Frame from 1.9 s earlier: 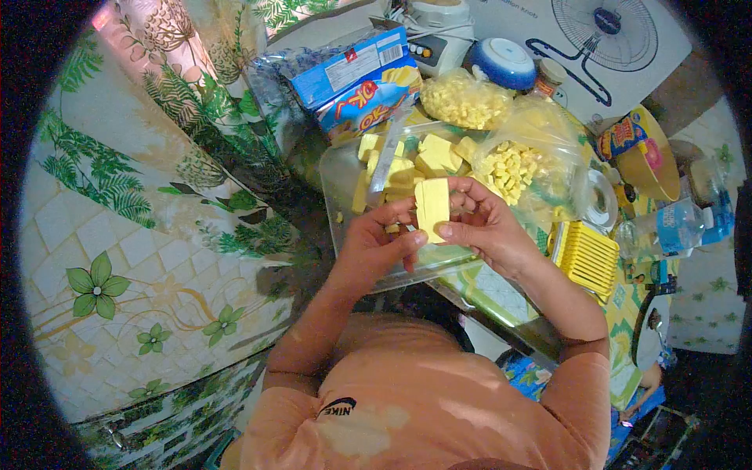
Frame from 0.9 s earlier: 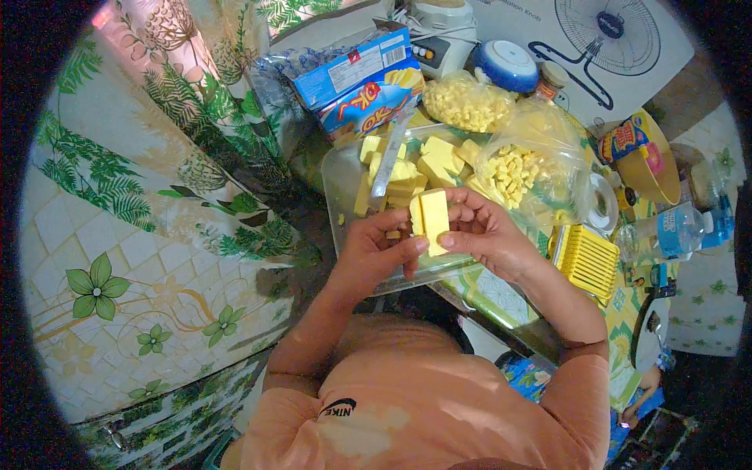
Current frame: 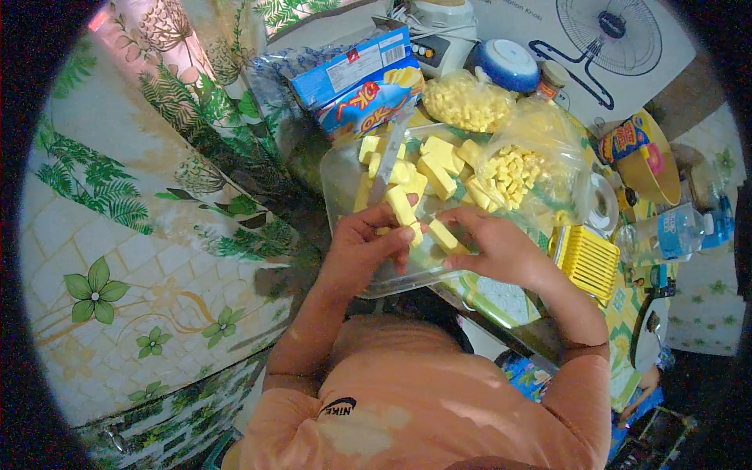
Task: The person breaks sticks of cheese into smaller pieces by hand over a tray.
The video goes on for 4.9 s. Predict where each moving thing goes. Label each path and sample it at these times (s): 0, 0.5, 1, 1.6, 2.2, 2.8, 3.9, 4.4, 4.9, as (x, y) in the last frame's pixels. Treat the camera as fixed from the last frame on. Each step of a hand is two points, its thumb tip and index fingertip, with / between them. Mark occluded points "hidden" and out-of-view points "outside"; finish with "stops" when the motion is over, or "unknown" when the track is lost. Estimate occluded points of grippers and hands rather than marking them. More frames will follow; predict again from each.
yellow cheese stick: (404, 214) (427, 220) (429, 221) (428, 221) (434, 227) (448, 228) (538, 157) (542, 167) (545, 156)
left hand: (410, 231)/(413, 204) (431, 243)/(440, 226) (433, 245)/(443, 223) (433, 242)/(440, 218) (414, 226)/(414, 211) (428, 237)/(429, 236) (509, 163)/(503, 162) (530, 166)/(525, 165) (516, 161)/(520, 158)
right hand: (454, 253)/(447, 211) (446, 237)/(440, 210) (445, 234)/(441, 210) (439, 240)/(437, 210) (447, 238)/(439, 218) (446, 237)/(442, 223) (539, 166)/(537, 150) (536, 172)/(532, 159) (543, 166)/(540, 149)

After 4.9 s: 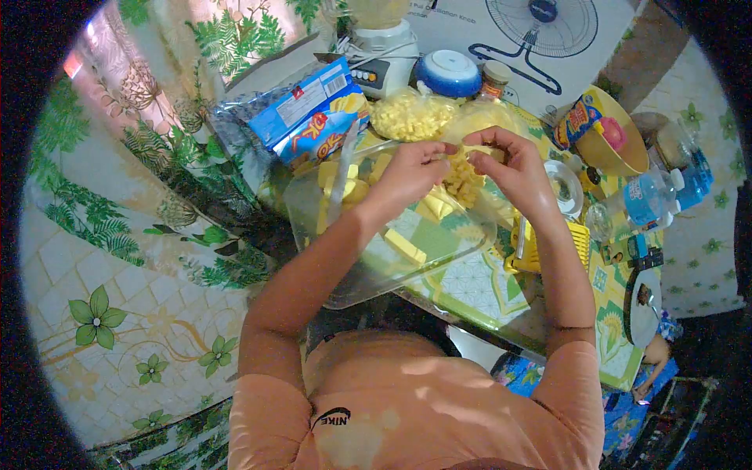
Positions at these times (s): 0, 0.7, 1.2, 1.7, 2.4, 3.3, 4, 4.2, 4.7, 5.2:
left hand: (452, 160)/(458, 158) (457, 155)/(464, 153) (468, 147)/(468, 150) (462, 151)/(466, 147) (464, 149)/(467, 144) (466, 145)/(471, 139) (470, 141)/(472, 141) (466, 140)/(469, 137) (444, 155)/(429, 142) (427, 144)/(417, 151)
right hand: (476, 159)/(472, 144) (475, 158)/(474, 143) (480, 155)/(478, 138) (484, 158)/(477, 143) (481, 150)/(475, 138) (485, 148)/(481, 132) (485, 146)/(479, 132) (485, 149)/(477, 134) (484, 164)/(478, 146) (475, 209)/(482, 203)

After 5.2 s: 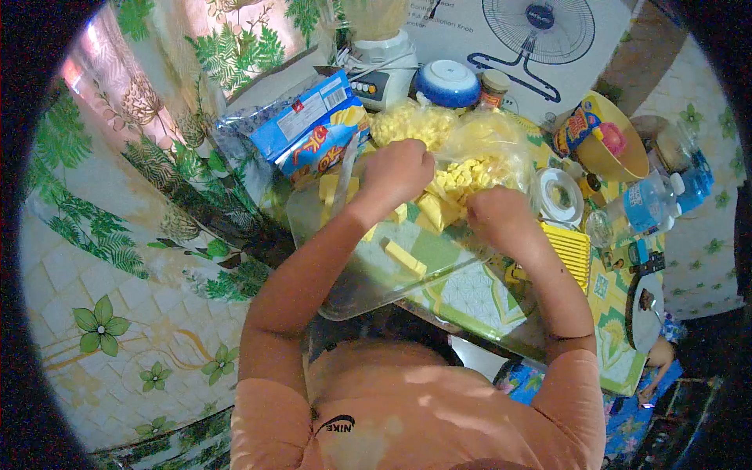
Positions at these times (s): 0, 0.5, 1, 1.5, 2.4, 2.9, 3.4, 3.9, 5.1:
yellow cheese stick: (405, 258) (405, 258) (405, 258) (399, 255) (381, 238) (378, 235) (380, 240) (380, 242) (388, 239)
open clear plastic bag of cheese cubes: (477, 163) (483, 149) (475, 157) (474, 165) stops
left hand: (426, 156)/(417, 164) (429, 122)/(420, 130) (418, 160)/(397, 172) (361, 210)/(370, 216) (377, 254)/(372, 234) (381, 261)/(374, 233) (379, 267)/(373, 234) (379, 267)/(373, 235) (369, 242)/(380, 235)
right hand: (475, 220)/(482, 214) (483, 199)/(488, 191) (500, 165)/(502, 143) (407, 263)/(404, 234) (390, 253)/(382, 210) (388, 259)/(379, 207) (391, 264)/(374, 211) (385, 269)/(373, 211) (395, 251)/(383, 201)

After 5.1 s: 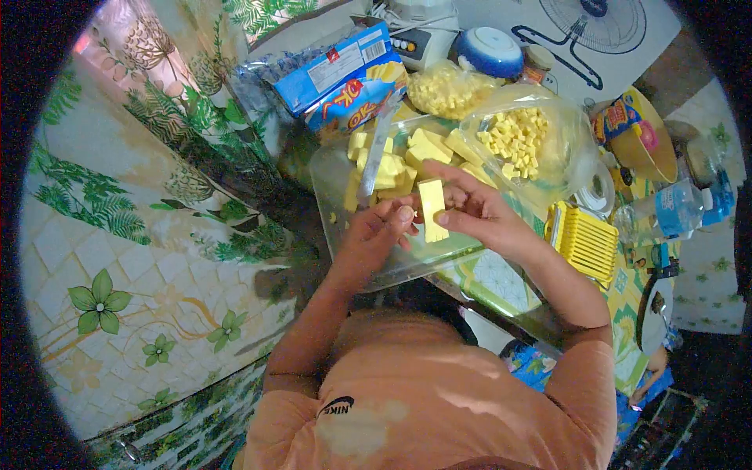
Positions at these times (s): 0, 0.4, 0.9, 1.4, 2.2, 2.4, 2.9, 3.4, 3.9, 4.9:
yellow cheese stick: (432, 209) (438, 194) (417, 205) (419, 201) (425, 212) (430, 214) (423, 213) (428, 219) (412, 228) (427, 210)
yellow cheese stick: hidden hidden hidden hidden hidden hidden hidden hidden (442, 211) (449, 232)
left hand: (409, 211)/(418, 204) (413, 213)/(423, 212) (420, 222)/(423, 220) (424, 234)/(419, 219) (422, 233)/(420, 226) (426, 237)/(423, 233) (419, 216)/(418, 198) (421, 232)/(422, 197) (409, 233)/(414, 198) (407, 217)/(407, 205)
right hand: (440, 224)/(428, 167) (447, 210)/(443, 186) (448, 209)/(450, 159) (439, 225)/(433, 176) (438, 228)/(431, 186) (439, 228)/(431, 186) (438, 232)/(426, 184) (438, 225)/(426, 187) (445, 211)/(437, 185) (434, 218)/(429, 202)

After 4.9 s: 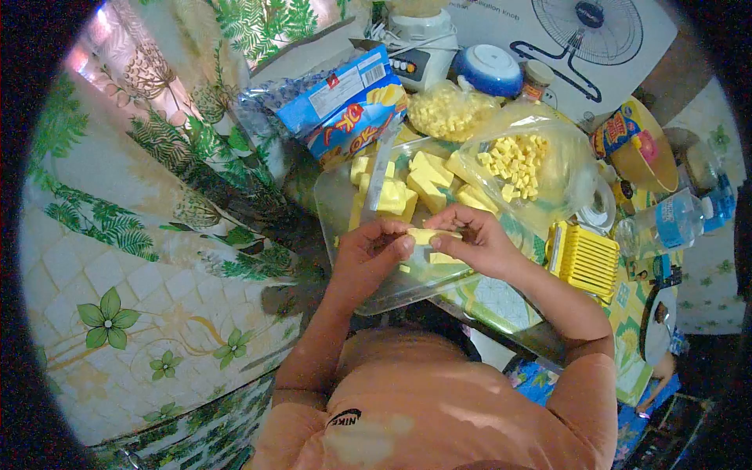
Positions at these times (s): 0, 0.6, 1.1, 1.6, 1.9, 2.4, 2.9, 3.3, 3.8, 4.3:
yellow cheese stick: (428, 236) (425, 239) (417, 253) (424, 267) (423, 262) (422, 236) (439, 243) stops
left hand: (407, 243)/(408, 231) (420, 249)/(422, 225) (411, 252)/(414, 238) (417, 252)/(425, 250) (414, 249)/(425, 245) (415, 241)/(423, 227) (415, 253)/(416, 243) (416, 254)/(422, 255) (423, 258)/(423, 249) (415, 256)/(423, 254)
right hand: (434, 244)/(429, 228) (437, 242)/(432, 229) (432, 259)/(429, 228) (437, 262)/(437, 243) (437, 256)/(435, 236) (434, 247)/(428, 227) (437, 254)/(436, 236) (438, 258)/(431, 242) (440, 255)/(433, 240) (442, 250)/(432, 232)

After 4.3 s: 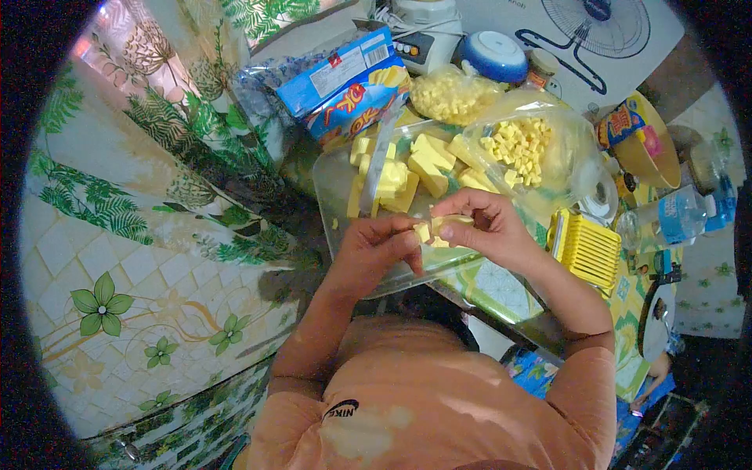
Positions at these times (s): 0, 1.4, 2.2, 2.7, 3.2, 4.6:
left hand: (417, 237)/(425, 236) (423, 236)/(423, 221) (422, 240)/(425, 225) (422, 246)/(425, 231) (421, 244)/(425, 232) (423, 238)/(427, 225)
right hand: (444, 232)/(434, 213) (441, 226)/(431, 206) (439, 249)/(435, 213) (440, 242)/(436, 216) (442, 242)/(435, 215) (440, 228)/(429, 209)

